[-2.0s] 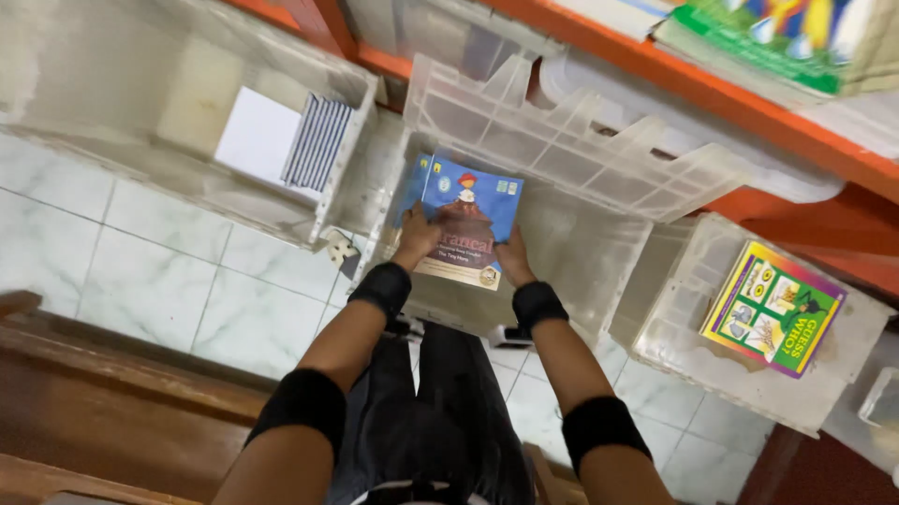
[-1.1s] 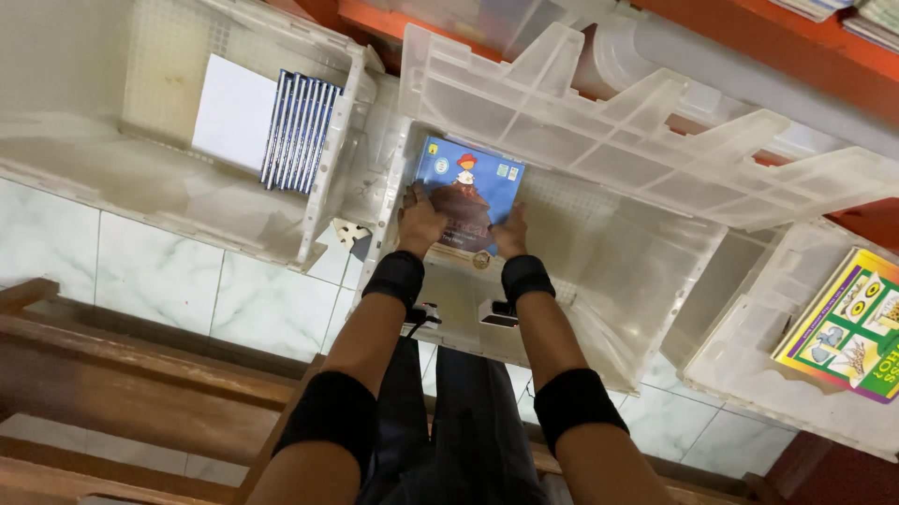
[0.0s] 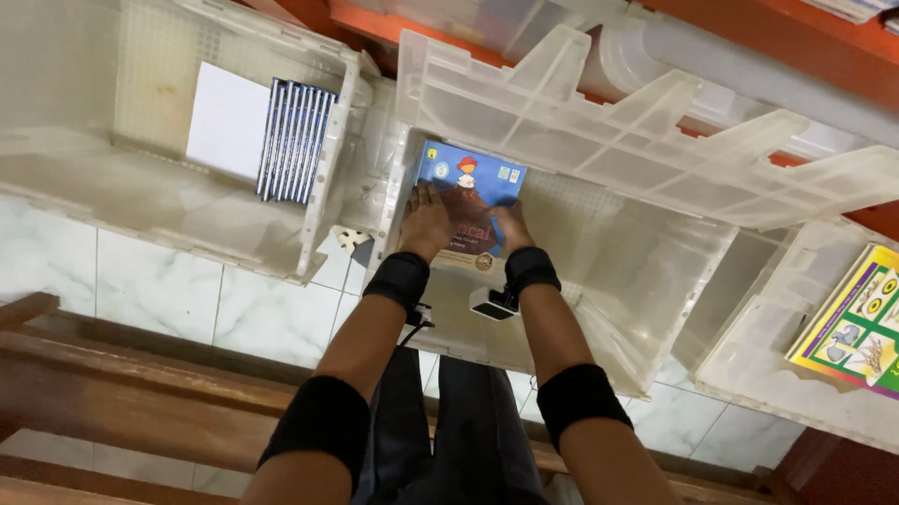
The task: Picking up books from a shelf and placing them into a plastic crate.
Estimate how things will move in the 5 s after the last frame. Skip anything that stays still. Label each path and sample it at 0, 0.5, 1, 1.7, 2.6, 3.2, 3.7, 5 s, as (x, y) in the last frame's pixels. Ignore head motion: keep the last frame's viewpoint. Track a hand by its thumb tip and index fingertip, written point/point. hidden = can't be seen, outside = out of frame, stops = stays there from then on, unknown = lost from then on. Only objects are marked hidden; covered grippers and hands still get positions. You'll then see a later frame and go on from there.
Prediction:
blue Carancal book: (466, 206) (463, 205) (463, 207) (448, 227) (448, 227) (448, 227) hidden hidden
blue Carancal book: hidden hidden hidden outside outside outside (481, 252) (469, 215)
right hand: (491, 209)/(502, 197) (495, 216)/(498, 201) (490, 231)/(502, 195) (507, 227)/(514, 199) outside (785, 44)/outside (549, 285)/(525, 246) (491, 217)/(506, 193)

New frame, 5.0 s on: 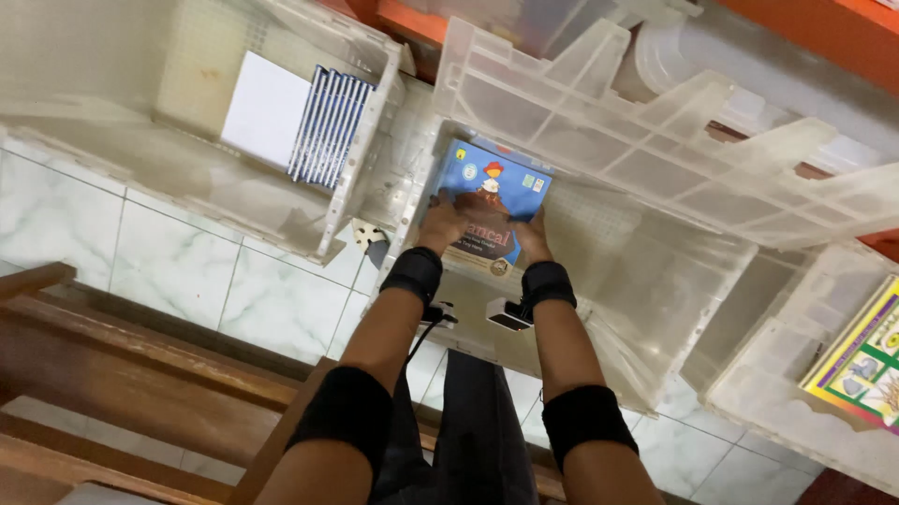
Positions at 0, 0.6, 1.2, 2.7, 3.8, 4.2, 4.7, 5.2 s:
blue Carancal book: (486, 210) (482, 212) (469, 334) hidden hidden hidden hidden hidden
blue Carancal book: hidden hidden hidden (574, 450) (484, 208) (489, 206) (482, 208) (481, 211)
left hand: (461, 216)/(437, 184) (475, 236)/(453, 197) (458, 141)/(445, 65) (476, 206)/(485, 181) (464, 207)/(428, 176) (464, 212)/(436, 179) (451, 218)/(434, 188) (451, 215)/(430, 191)
right hand: (508, 215)/(525, 192) (508, 230)/(513, 216) (628, 178)/(611, 169) (632, 205)/(604, 171) (506, 210)/(542, 195) (514, 207)/(548, 195) (505, 209)/(547, 193) (512, 205)/(527, 186)

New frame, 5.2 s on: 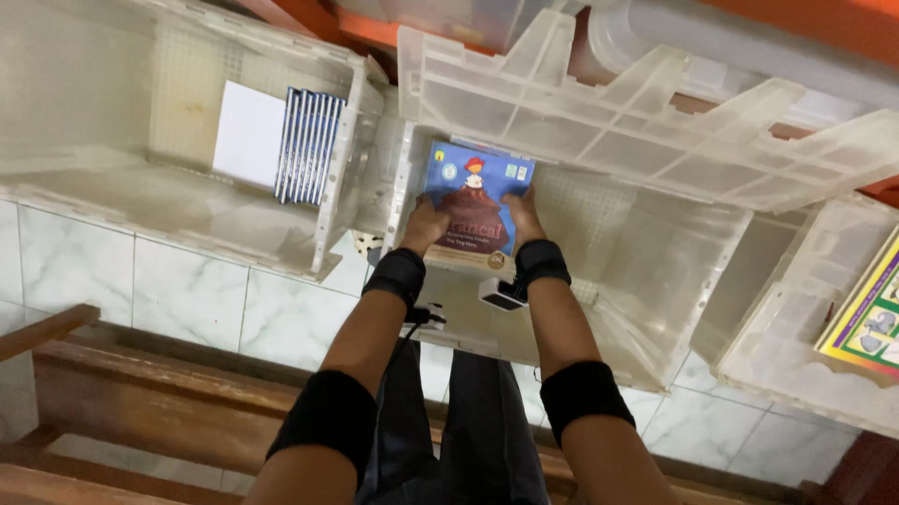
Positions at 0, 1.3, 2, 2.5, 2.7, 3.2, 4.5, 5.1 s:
blue Carancal book: (473, 205) (458, 265) (458, 265) (458, 265) (458, 265) (458, 265) hidden hidden
blue Carancal book: hidden hidden hidden outside outside (560, 172) (462, 208) (468, 210)
left hand: (446, 212)/(423, 191) (425, 217)/(416, 176) outside outside outside (376, 135)/(433, 92) (441, 229)/(407, 204) (440, 226)/(409, 199)
right hand: (504, 197)/(517, 176) (549, 213)/(550, 176) outside outside outside (715, 115)/(674, 99) (487, 234)/(506, 211) (487, 226)/(504, 204)

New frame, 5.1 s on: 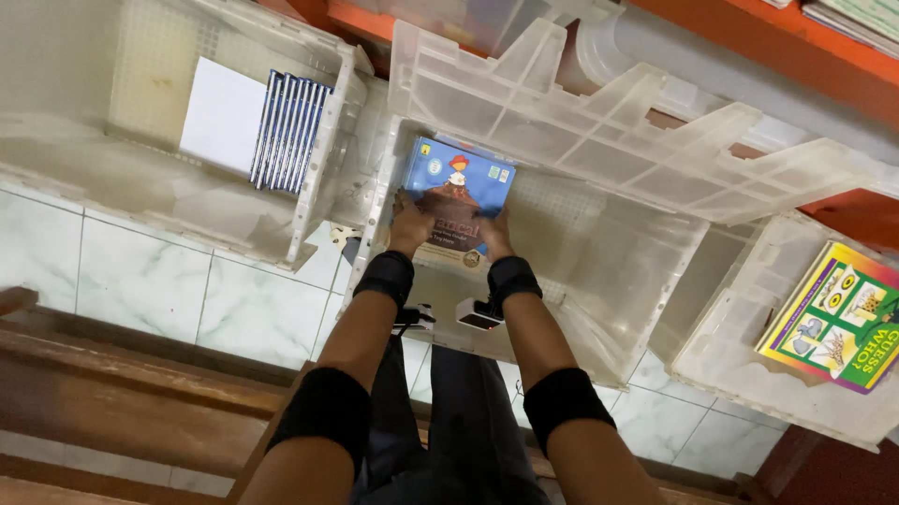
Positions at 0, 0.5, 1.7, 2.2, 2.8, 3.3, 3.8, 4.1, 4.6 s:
blue Carancal book: (457, 201) (455, 203) (454, 207) (438, 259) (438, 259) (438, 259) (438, 259) (438, 259) hidden
blue Carancal book: hidden hidden hidden hidden hidden hidden outside (577, 342) (488, 246)
left hand: (428, 216)/(396, 188) (436, 221)/(405, 186) (429, 222)/(402, 190) (437, 224)/(411, 193) outside outside (419, 162)/(460, 38) (421, 148)/(422, 112) (450, 196)/(446, 173)
right hand: (474, 217)/(491, 197) (477, 212)/(498, 188) (477, 216)/(490, 198) (509, 230)/(535, 203) outside outside (813, 66)/outside (643, 163)/(626, 121) (523, 213)/(515, 204)

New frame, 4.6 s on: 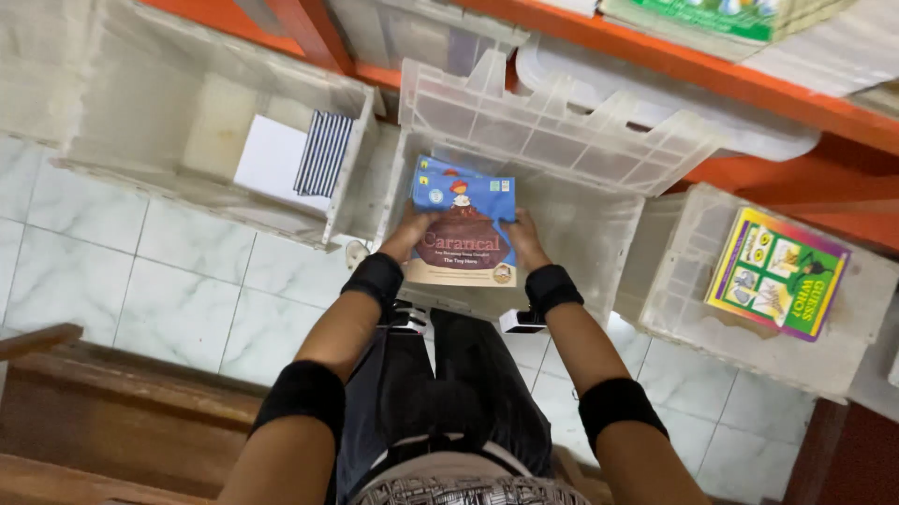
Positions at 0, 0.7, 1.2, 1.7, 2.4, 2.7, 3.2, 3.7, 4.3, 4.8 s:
blue Carancal book: (465, 230) (448, 215) (449, 217) (450, 220) (441, 225) (430, 235) (430, 235) (430, 235) (430, 235) hidden
blue Carancal book: outside outside outside outside outside outside outside outside (486, 54) (436, 195)
left hand: (441, 206)/(438, 193) (431, 226)/(409, 203) (431, 231)/(412, 201) (429, 229)/(409, 206) (428, 226)/(411, 202) (412, 148)/(417, 122) outside outside (423, 63)/(413, 25) (403, 201)/(391, 175)
right hand: (497, 220)/(491, 214) (468, 222)/(481, 209) (467, 219)/(479, 208) (468, 226)/(483, 207) (476, 214)/(479, 200) (479, 191)/(488, 163) outside outside (547, 75)/(547, 52) (483, 211)/(474, 192)

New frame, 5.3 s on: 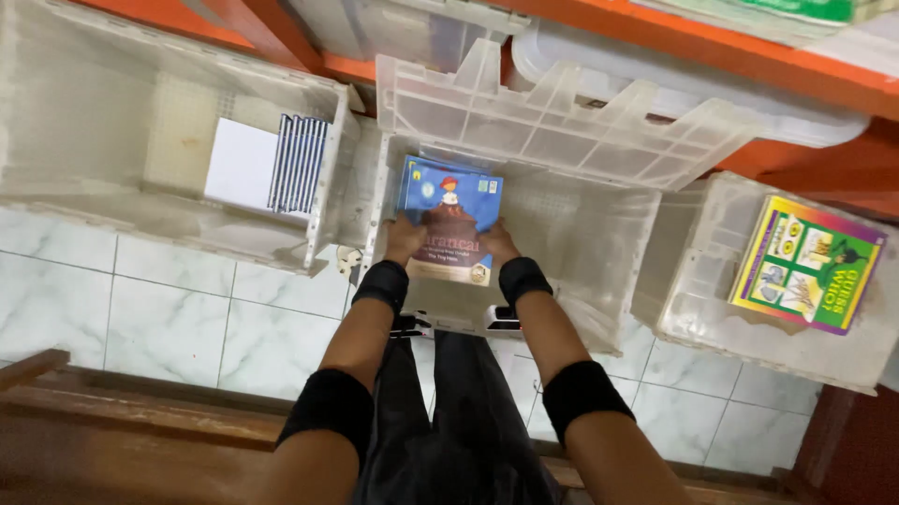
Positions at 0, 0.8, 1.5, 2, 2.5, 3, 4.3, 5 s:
blue Carancal book: (449, 224) (443, 211) (440, 215) (428, 257) (428, 257) (428, 257) (428, 257) hidden
blue Carancal book: outside outside outside outside outside outside (454, 211) (437, 242)
left hand: (424, 224)/(405, 209) (428, 224)/(401, 197) (419, 227)/(395, 202) (413, 228)/(389, 199) (342, 52)/outside outside (401, 211)/(395, 181) (414, 243)/(390, 219)
right hand: (476, 233)/(488, 215) (457, 225)/(493, 205) (455, 233)/(470, 212) (456, 229)/(466, 207) (597, 52)/outside outside (499, 238)/(492, 204) (466, 252)/(470, 234)

